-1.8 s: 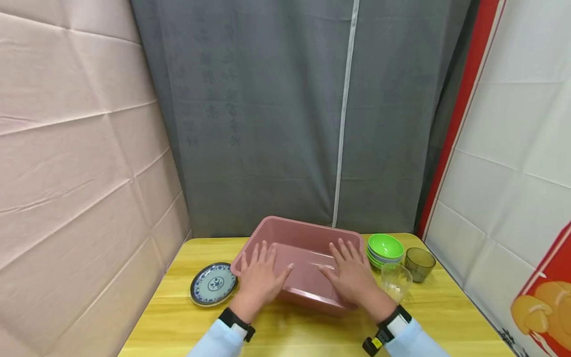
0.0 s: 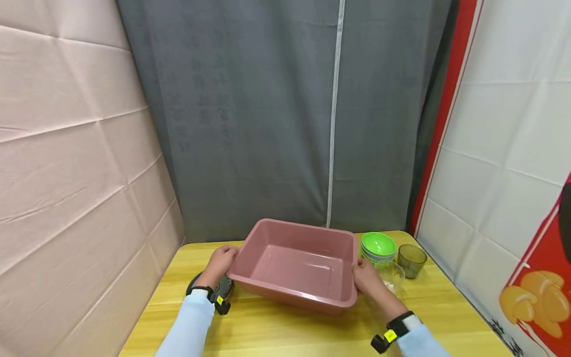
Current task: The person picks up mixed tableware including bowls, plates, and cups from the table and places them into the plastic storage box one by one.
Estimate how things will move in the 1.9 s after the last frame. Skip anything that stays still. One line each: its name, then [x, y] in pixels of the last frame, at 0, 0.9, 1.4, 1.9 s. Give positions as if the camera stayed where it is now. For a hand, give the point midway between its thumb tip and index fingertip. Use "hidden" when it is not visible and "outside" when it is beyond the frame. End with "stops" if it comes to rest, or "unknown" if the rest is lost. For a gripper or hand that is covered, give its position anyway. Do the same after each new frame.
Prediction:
pink plastic storage box: [296, 266] [295, 261] [298, 257] [300, 254]

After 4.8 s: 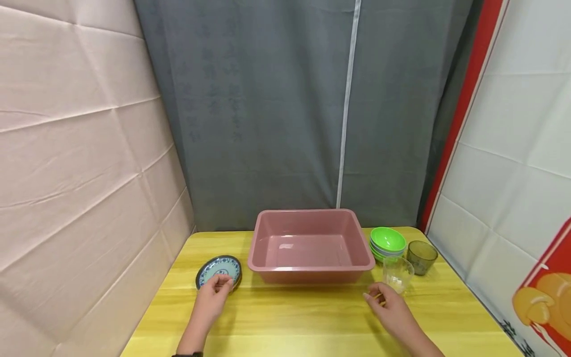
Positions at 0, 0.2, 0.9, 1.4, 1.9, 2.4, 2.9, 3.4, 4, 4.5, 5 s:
blue patterned plate: [219, 275] [219, 275] [219, 275] [219, 275] [216, 274] [212, 275] [211, 276] [222, 275] [256, 285] [287, 293] [302, 295]
left hand: [230, 283] [212, 274] [196, 278] [194, 279] [190, 273] [185, 274] [185, 274] [197, 270] [235, 274] [264, 279] [279, 283]
right hand: [366, 297] [363, 300] [361, 305] [363, 307] [364, 309] [362, 310] [362, 306] [361, 295] [350, 292] [331, 287] [326, 288]

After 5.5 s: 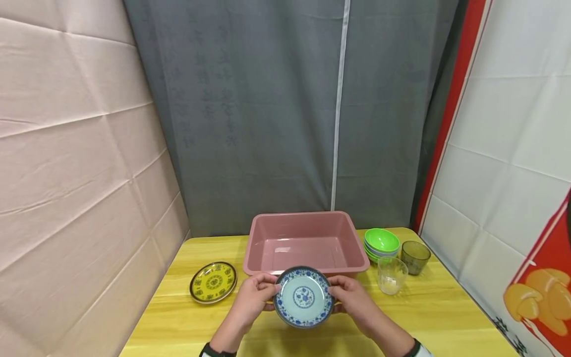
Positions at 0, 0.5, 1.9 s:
blue patterned plate: [303, 297] [303, 298] [306, 262]
left hand: [279, 287] [280, 288] [223, 271]
right hand: [325, 290] [324, 292] [327, 258]

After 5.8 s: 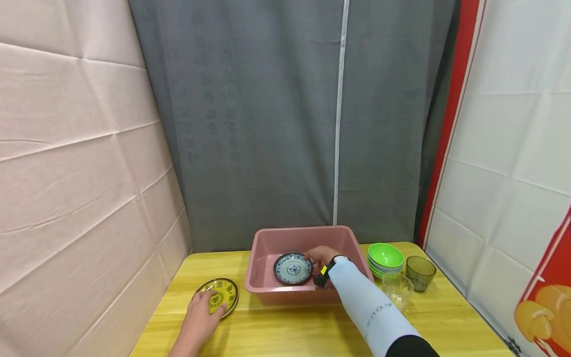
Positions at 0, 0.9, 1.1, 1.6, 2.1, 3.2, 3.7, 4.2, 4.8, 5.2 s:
left hand: [219, 301] [221, 299] [222, 299] [226, 297] [230, 297] [219, 298] [195, 292] [190, 304] [188, 305] [185, 301]
right hand: [308, 262] [308, 259] [311, 256] [334, 261] [361, 282] [365, 307] [366, 315] [367, 319] [367, 322] [367, 325]

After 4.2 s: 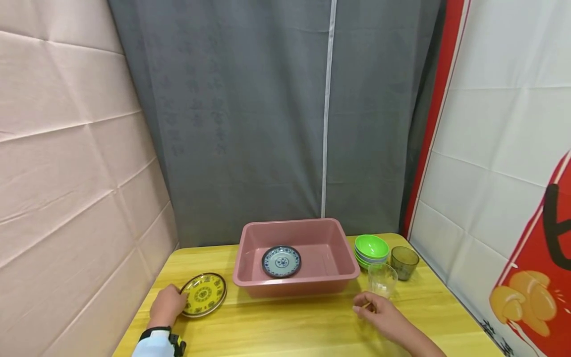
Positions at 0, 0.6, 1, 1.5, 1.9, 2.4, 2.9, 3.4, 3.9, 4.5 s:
yellow patterned plate: [203, 294] [201, 294] [199, 293] [198, 293] [195, 294] [194, 295] [199, 298] [228, 301] [260, 309] [284, 309]
left hand: [177, 301] [174, 302] [171, 298] [169, 295] [167, 295] [166, 294] [175, 294] [207, 294] [239, 297] [260, 300]
right hand: [355, 310] [354, 313] [355, 315] [354, 317] [353, 316] [352, 314] [348, 311] [335, 308] [315, 310] [311, 307]

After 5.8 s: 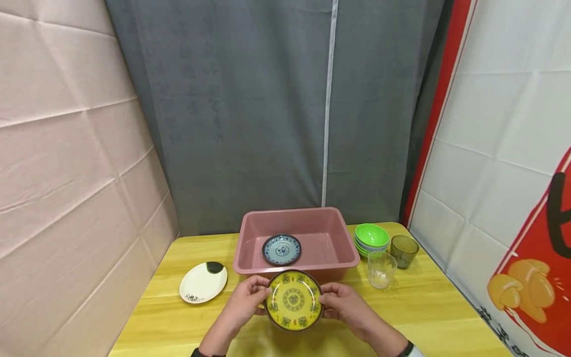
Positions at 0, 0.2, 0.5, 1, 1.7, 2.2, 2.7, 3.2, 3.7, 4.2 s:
yellow patterned plate: [294, 299] [294, 299] [295, 297] [297, 278] [303, 247] [297, 234] [288, 239] [284, 242] [284, 245] [283, 247]
left hand: [270, 291] [270, 291] [263, 290] [228, 288] [212, 288] stops
right hand: [317, 299] [317, 298] [318, 294] [320, 273] [324, 247] [314, 233] [303, 233] [299, 236] [299, 240] [300, 243]

